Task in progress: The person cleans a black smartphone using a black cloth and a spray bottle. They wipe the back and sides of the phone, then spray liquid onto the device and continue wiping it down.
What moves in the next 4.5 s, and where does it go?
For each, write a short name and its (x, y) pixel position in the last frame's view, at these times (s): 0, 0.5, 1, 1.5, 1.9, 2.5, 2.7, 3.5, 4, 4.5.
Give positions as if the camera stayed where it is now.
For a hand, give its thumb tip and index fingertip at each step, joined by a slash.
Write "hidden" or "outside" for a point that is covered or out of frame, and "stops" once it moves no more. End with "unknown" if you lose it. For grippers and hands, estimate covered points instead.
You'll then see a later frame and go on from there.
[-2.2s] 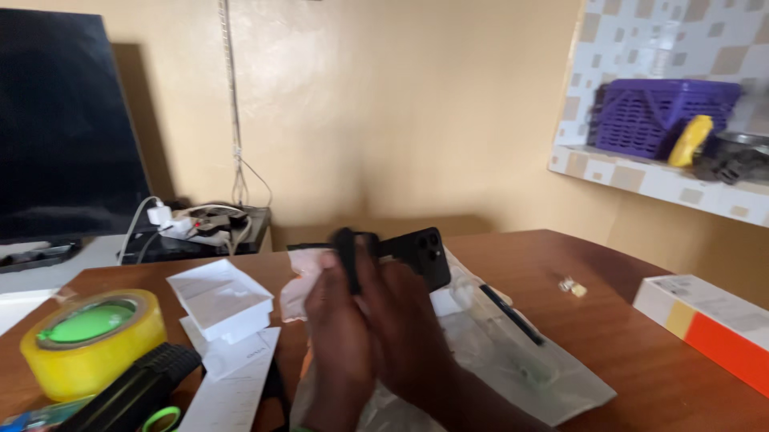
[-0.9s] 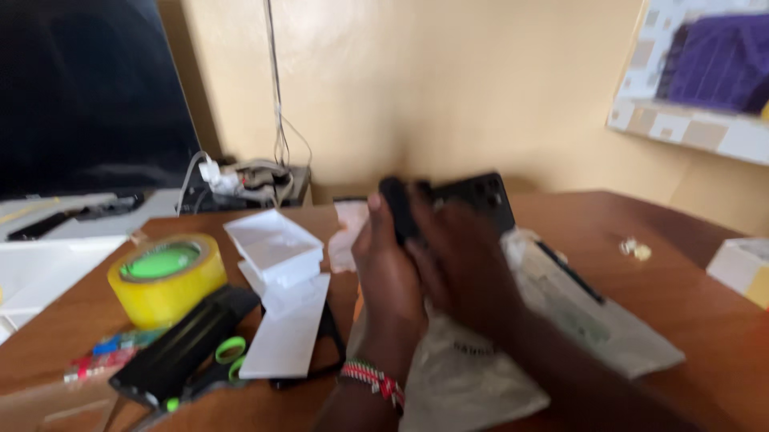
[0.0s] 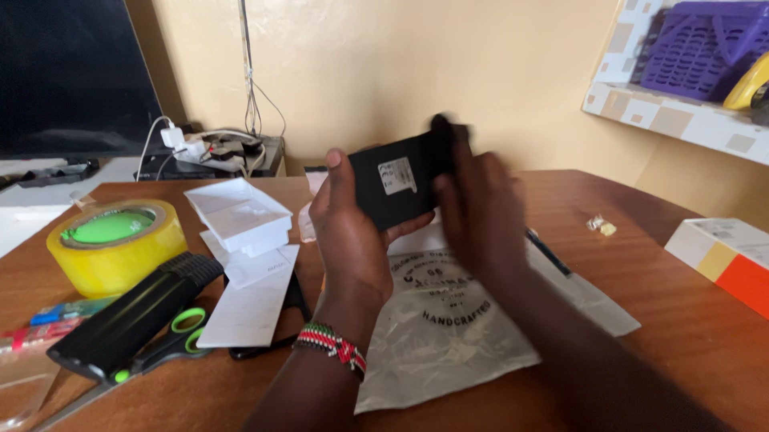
black smartphone: (402, 180) (412, 168) (384, 183) (391, 191) (409, 186) (333, 182) (352, 173) (387, 198) (367, 198) (376, 202)
black cloth: (447, 144) (432, 143) (412, 189) (414, 184) (465, 178) (376, 197) (382, 210) (395, 137) (379, 151) (366, 135)
left hand: (331, 160)/(378, 163) (346, 156)/(386, 155) (328, 168)/(357, 155) (351, 164)/(380, 162) (410, 165)/(423, 167) (292, 156)/(352, 154) (316, 168)/(372, 164) (350, 174)/(390, 160) (344, 181)/(385, 161) (341, 179)/(386, 162)
right hand: (434, 185)/(451, 134) (427, 177)/(435, 119) (423, 216)/(413, 175) (432, 211)/(426, 173) (439, 171)/(434, 196) (386, 224)/(376, 190) (373, 242)/(373, 203) (349, 166)/(385, 113) (347, 198)/(374, 138) (347, 187)/(345, 151)

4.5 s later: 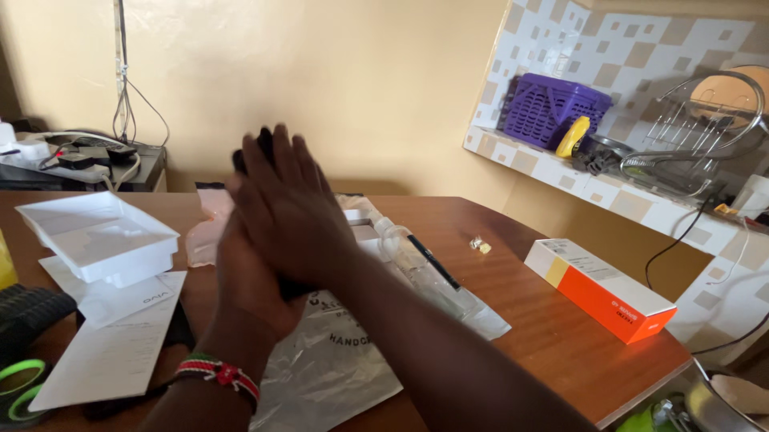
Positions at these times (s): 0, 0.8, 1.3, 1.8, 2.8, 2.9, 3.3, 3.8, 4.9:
black smartphone: (274, 222) (251, 207) (251, 208) (301, 223) (300, 195) (300, 210) (294, 198) (309, 196) (291, 229)
black cloth: (264, 154) (259, 217) (247, 213) (322, 197) (307, 242) (339, 235) (288, 217) (280, 195) (326, 185)
left hand: (235, 197)/(285, 181) (210, 187)/(275, 176) (210, 190)/(258, 185) (260, 202)/(301, 200) (250, 174)/(283, 193) (253, 176)/(290, 195) (253, 184)/(277, 191) (223, 172)/(283, 185) (233, 203)/(287, 195)
right hand: (241, 206)/(240, 168) (251, 250)/(245, 209) (252, 237)/(238, 210) (310, 213)/(313, 191) (308, 256)/(320, 200) (325, 222)/(347, 181) (291, 236)/(297, 197) (290, 248)/(277, 208) (313, 219)/(315, 177)

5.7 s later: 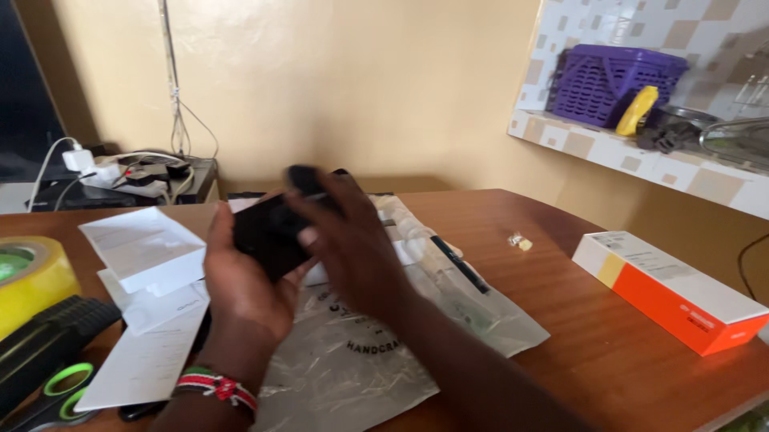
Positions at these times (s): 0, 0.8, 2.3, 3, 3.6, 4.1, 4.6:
black smartphone: (288, 226) (283, 230) (337, 222) (319, 228) (328, 237) (319, 204) (285, 239)
black cloth: (305, 194) (300, 217) (291, 222) (333, 239) (391, 205) (364, 195) (312, 199)
left hand: (216, 208)/(272, 195) (181, 213)/(258, 195) (246, 201)/(279, 205) (249, 213)/(285, 210) (267, 202)/(295, 207) (329, 206)/(289, 186) (208, 194)/(297, 188)
right hand: (319, 235)/(303, 197) (314, 251)/(292, 217) (308, 250)/(308, 220) (325, 247)/(331, 222) (381, 208)/(388, 196) (353, 200)/(369, 158) (328, 202)/(327, 179)

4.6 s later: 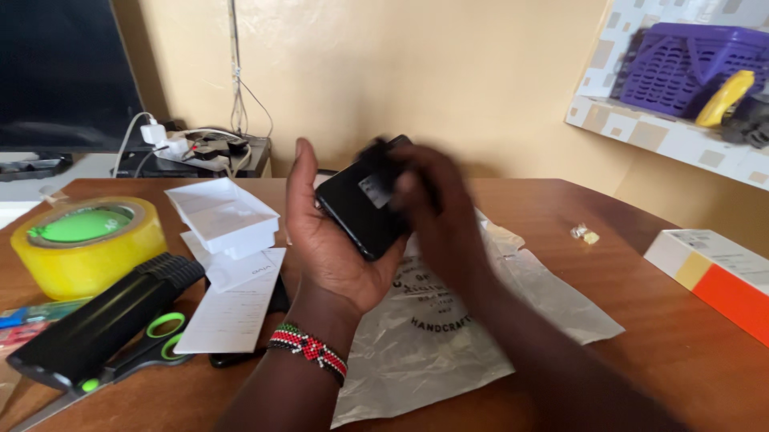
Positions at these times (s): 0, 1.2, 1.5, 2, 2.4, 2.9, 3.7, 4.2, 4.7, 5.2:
black smartphone: (367, 202) (342, 187) (333, 206) (312, 247) (312, 275) (329, 289) (320, 301) stops
black cloth: (387, 166) (345, 224) (412, 185) (366, 237) (351, 263) (360, 275) (354, 294) (374, 286) stops
black phone case: (255, 330) (255, 330) (255, 330) (255, 330) (255, 330) (255, 330) (255, 330) (255, 330) (285, 338) (244, 288)
long white vivo leaflet: (233, 304) (233, 304) (233, 304) (233, 304) (233, 304) (233, 304) (252, 305) (258, 295) (269, 298) (204, 360)
left hand: (295, 152)/(379, 151) (264, 153)/(330, 180) (293, 186)/(309, 170) (286, 254)/(291, 232) (308, 278)/(295, 267) (304, 320)/(282, 292) (293, 366)/(159, 302) (263, 356)/(201, 299) (298, 362)/(275, 350) (200, 240)/(144, 257)
right hand: (406, 169)/(402, 147) (358, 241)/(343, 209) (429, 170)/(427, 161) (342, 251)/(339, 216) (338, 280)/(335, 243) (345, 291)/(343, 255) (342, 311)/(345, 269) (357, 309)/(357, 262) (368, 288)/(367, 255) (364, 287)/(365, 251)

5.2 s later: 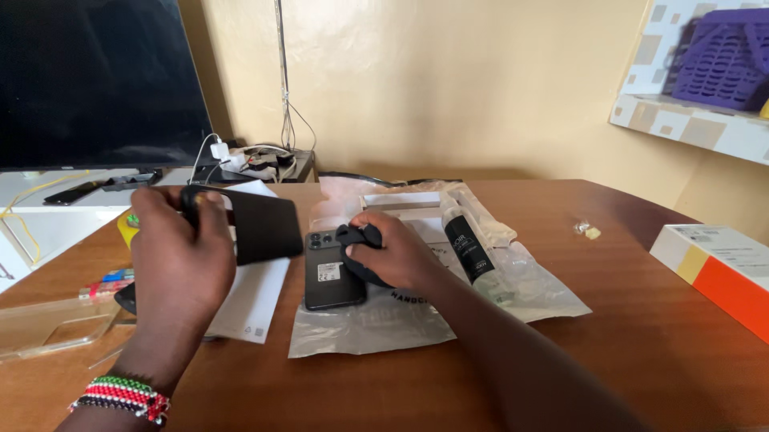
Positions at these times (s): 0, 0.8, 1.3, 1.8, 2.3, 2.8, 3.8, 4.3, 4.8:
black cloth: (361, 246) (340, 187) (334, 173) (404, 135) (398, 142) (355, 145) (359, 164) (370, 155) (380, 171)
black phone case: (244, 226) (375, 162) (338, 221) (379, 192) (386, 201) (356, 199) (374, 228) (371, 226) (374, 219)
left hand: (214, 189)/(185, 200) (321, 151)/(354, 143) (313, 151)/(345, 157) (363, 181)/(371, 150) (344, 161)/(371, 157) (316, 151)/(347, 145) (336, 161)/(363, 159) (333, 161)/(361, 161) (328, 156)/(360, 162)
right hand: (349, 246)/(355, 220) (336, 193)/(340, 159) (338, 191)/(332, 156) (397, 155)/(400, 121) (384, 163)/(397, 133) (361, 188)/(356, 148) (357, 180)/(354, 158) (362, 170)/(364, 131) (359, 180)/(357, 148)

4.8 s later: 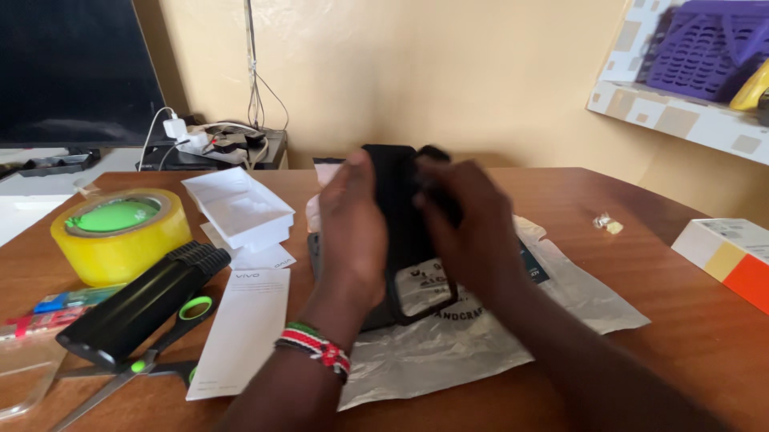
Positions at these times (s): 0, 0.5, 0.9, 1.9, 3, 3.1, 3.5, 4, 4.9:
black cloth: (435, 180) (394, 171) (410, 168) (355, 188) (370, 173) (378, 176) (357, 202) (327, 186) (363, 179)
black phone case: (408, 234) (386, 239) (393, 230) (372, 213) (374, 215) (374, 209) (351, 179) (327, 148) (378, 163)
left hand: (357, 160)/(391, 165) (344, 162)/(384, 160) (342, 155)/(376, 148) (304, 137)/(365, 118) (330, 163)/(385, 156) (337, 154)/(388, 151) (301, 153)/(376, 152) (281, 157)/(357, 150) (351, 161)/(399, 167)
right hand: (406, 191)/(406, 151) (393, 193)/(394, 156) (410, 191)/(411, 153) (374, 228)/(354, 184) (344, 232)/(365, 142) (344, 235)/(361, 146) (336, 254)/(354, 164) (341, 243)/(338, 178) (364, 201)/(357, 166)

